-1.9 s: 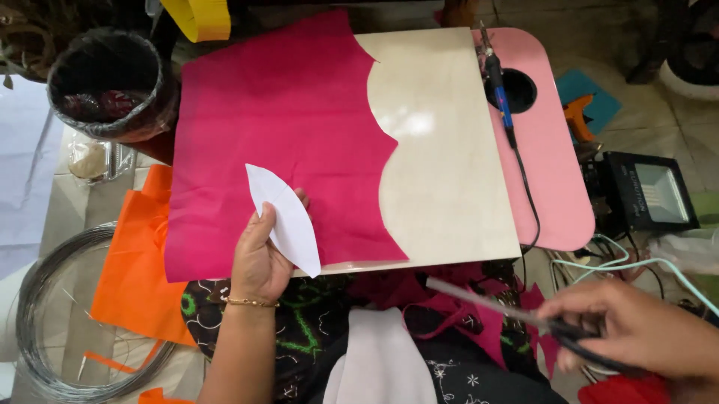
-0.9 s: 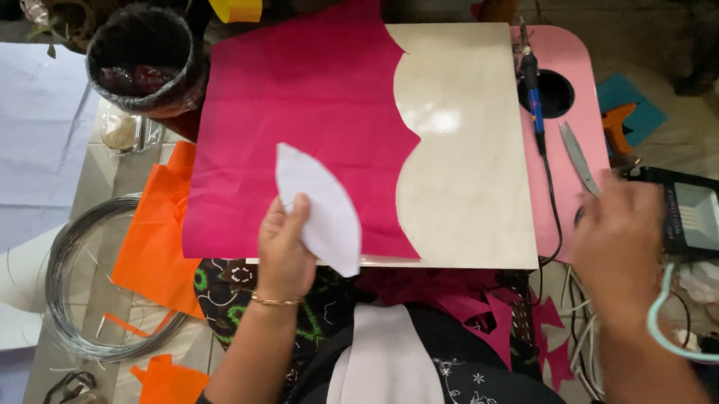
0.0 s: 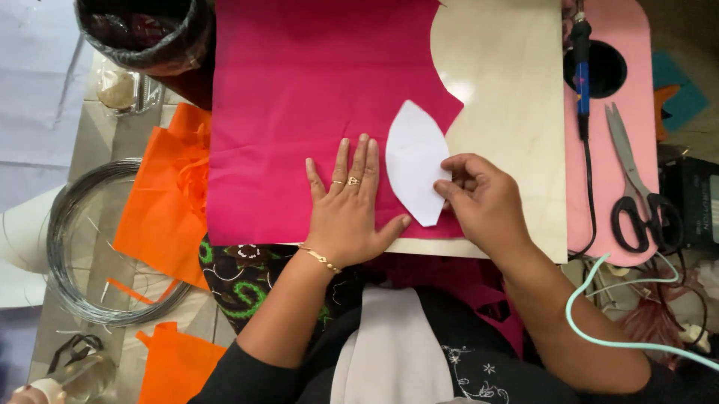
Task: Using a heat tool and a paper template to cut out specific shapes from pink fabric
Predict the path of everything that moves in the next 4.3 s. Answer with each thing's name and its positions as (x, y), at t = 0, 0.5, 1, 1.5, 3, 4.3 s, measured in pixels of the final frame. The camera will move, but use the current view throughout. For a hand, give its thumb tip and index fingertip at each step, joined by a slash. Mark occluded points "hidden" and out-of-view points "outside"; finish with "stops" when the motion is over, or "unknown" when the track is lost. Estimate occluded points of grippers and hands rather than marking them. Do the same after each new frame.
blue soldering iron: (582, 65) (582, 65) (582, 65) (582, 65) (579, 74) (491, 147)
left hand: (407, 223)/(374, 146) (412, 220)/(399, 157) (427, 210)/(416, 143) (427, 217)/(418, 143) (419, 224)/(415, 145) (416, 223)/(403, 135)
right hand: (440, 186)/(446, 163) (448, 205)/(450, 187) (446, 220)/(450, 200) (457, 216)/(451, 199) (592, 99)/(572, 82) (459, 151)/(478, 144)

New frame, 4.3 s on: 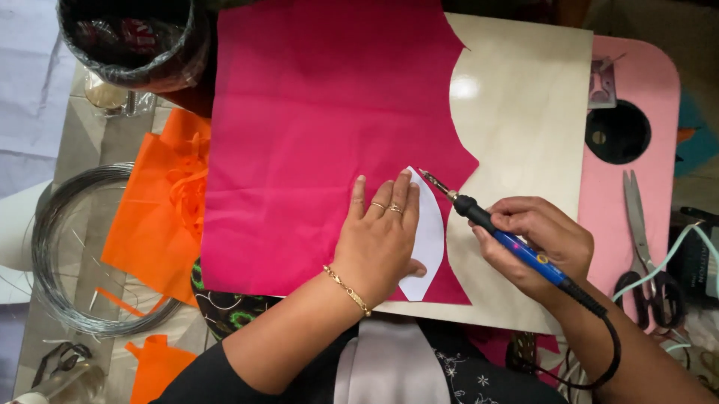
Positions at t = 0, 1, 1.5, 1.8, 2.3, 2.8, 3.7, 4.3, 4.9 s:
blue soldering iron: (511, 242) (504, 226) (509, 231) (511, 235) (516, 243) (521, 255) (525, 267) (527, 275) (525, 290)
left hand: (420, 273)/(414, 185) (419, 288)/(416, 186) (421, 287)/(415, 187) (421, 287)/(415, 186) (420, 288)/(415, 187) (420, 288)/(416, 187) (417, 289)/(420, 182) (419, 289)/(418, 182) (420, 288)/(427, 193)
right hand: (475, 229)/(496, 228) (467, 219)/(484, 213) (473, 222)/(488, 218) (476, 225)/(491, 222) (481, 234)/(496, 230) (487, 244)/(501, 238) (491, 255)/(509, 251) (494, 260)/(514, 258) (494, 273)/(514, 272)

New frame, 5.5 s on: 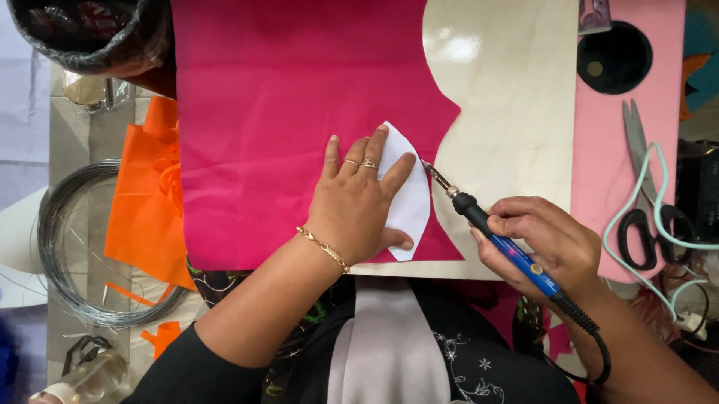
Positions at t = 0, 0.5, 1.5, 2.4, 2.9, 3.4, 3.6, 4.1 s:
white petal-shaped paper template: (406, 193) (406, 193) (406, 193) (406, 193) (406, 193) (401, 196) (401, 196) (409, 165)
blue soldering iron: (501, 241) (498, 255) (491, 283) (481, 307) (480, 319) (513, 317) (519, 312) (510, 289)
large pink fabric sheet: (306, 109) (306, 109) (306, 109) (306, 109) (306, 109) (306, 113) (306, 110) (310, 85)
left hand: (409, 249)/(410, 156) (409, 248)/(410, 157) (411, 247)/(418, 175) (407, 244)/(412, 180) (405, 247)/(416, 186) (410, 249)/(413, 187) (411, 247)/(414, 183) (422, 210)/(421, 148)
right hand: (473, 230)/(493, 226) (472, 239)/(491, 239) (472, 261)/(488, 267) (462, 281)/(481, 294) (462, 291)/(474, 301) (489, 293)/(514, 305) (493, 284)/(520, 300) (486, 255)/(504, 271)

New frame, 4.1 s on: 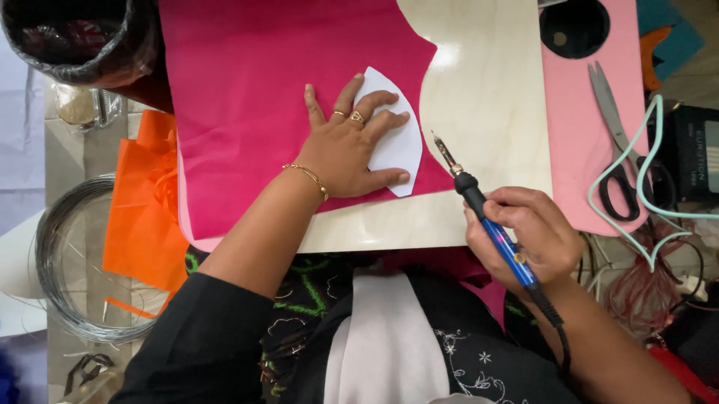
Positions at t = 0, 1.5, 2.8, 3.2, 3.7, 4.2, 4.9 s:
blue soldering iron: (495, 230) (476, 222) (472, 235) (470, 242) (465, 250) (463, 254) (458, 257)
left hand: (408, 177)/(402, 119) (405, 176)/(410, 133) (407, 188)/(414, 133) (406, 188)/(414, 134) (407, 187)/(413, 138) (405, 188)/(415, 152) (404, 193)/(413, 154)
right hand: (470, 202)/(488, 213) (452, 198)/(470, 206) (454, 211)/(471, 222) (454, 215)/(468, 227) (446, 225)/(464, 235) (444, 227)/(462, 237) (438, 230)/(455, 240)

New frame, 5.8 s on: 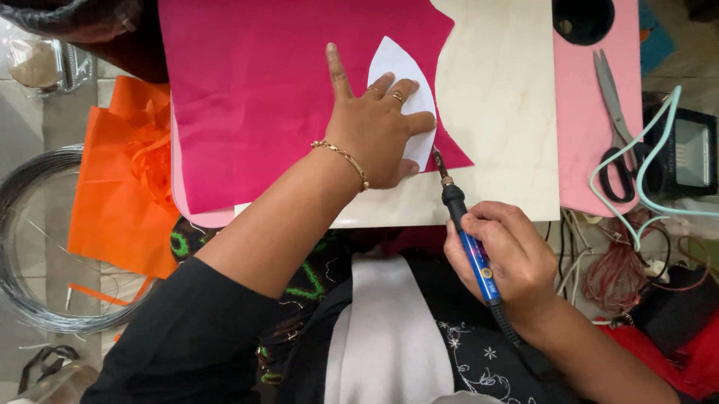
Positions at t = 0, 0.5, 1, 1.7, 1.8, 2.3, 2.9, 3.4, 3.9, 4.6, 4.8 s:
blue soldering iron: (470, 244) (465, 253) (462, 261) (458, 273) (457, 274) (457, 281) (540, 205) (501, 115) (545, 69) outside outside
left hand: (419, 168)/(427, 131) (419, 168)/(426, 130) (419, 168)/(426, 130) (418, 169)/(426, 129) (417, 169)/(426, 129) (417, 169)/(425, 129) (419, 167)/(422, 126) (412, 169)/(415, 134) (417, 169)/(424, 124) (459, 166)/(425, 128) (470, 178)/(423, 123)
right hand: (452, 219)/(469, 225) (446, 228)/(465, 234) (444, 238)/(461, 245) (440, 252)/(456, 256) (440, 252)/(456, 257) (439, 258)/(456, 262) (517, 183)/(554, 176) (450, 131)/(493, 100) (485, 92)/(535, 56) outside outside

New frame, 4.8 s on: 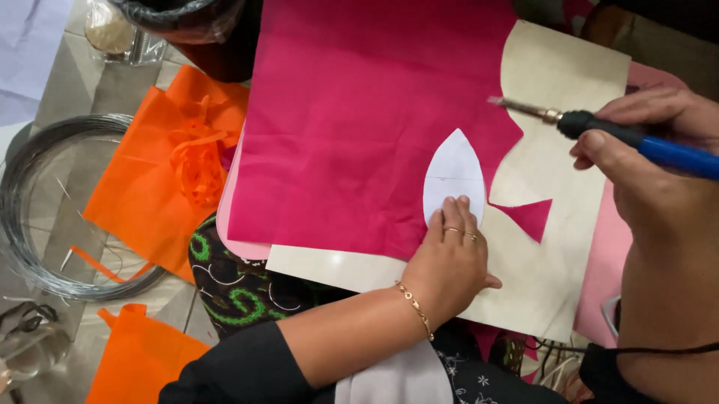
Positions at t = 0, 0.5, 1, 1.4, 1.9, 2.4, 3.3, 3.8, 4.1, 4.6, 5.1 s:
blue soldering iron: (640, 144) (558, 161) (541, 164) (536, 163) (535, 162) (535, 157) (538, 147) (540, 144) (542, 140) (545, 134) (548, 132)
left hand: (500, 280)/(471, 216) (503, 290)/(472, 218) (504, 294)/(475, 215) (505, 296)/(475, 217) (506, 296)/(475, 213) (508, 298)/(474, 214) (517, 290)/(476, 207) (518, 281)/(473, 205) (519, 281)/(472, 201) (521, 276)/(473, 202) (523, 273)/(477, 188)
right hand: (580, 129)/(613, 122) (490, 177)/(512, 170) (479, 179)/(492, 173) (477, 180)/(487, 172) (475, 178)/(486, 170) (475, 173)/(487, 169) (477, 162)/(489, 158) (480, 155)/(492, 151) (480, 152)/(494, 147) (484, 144)/(499, 140) (488, 140)/(503, 136)

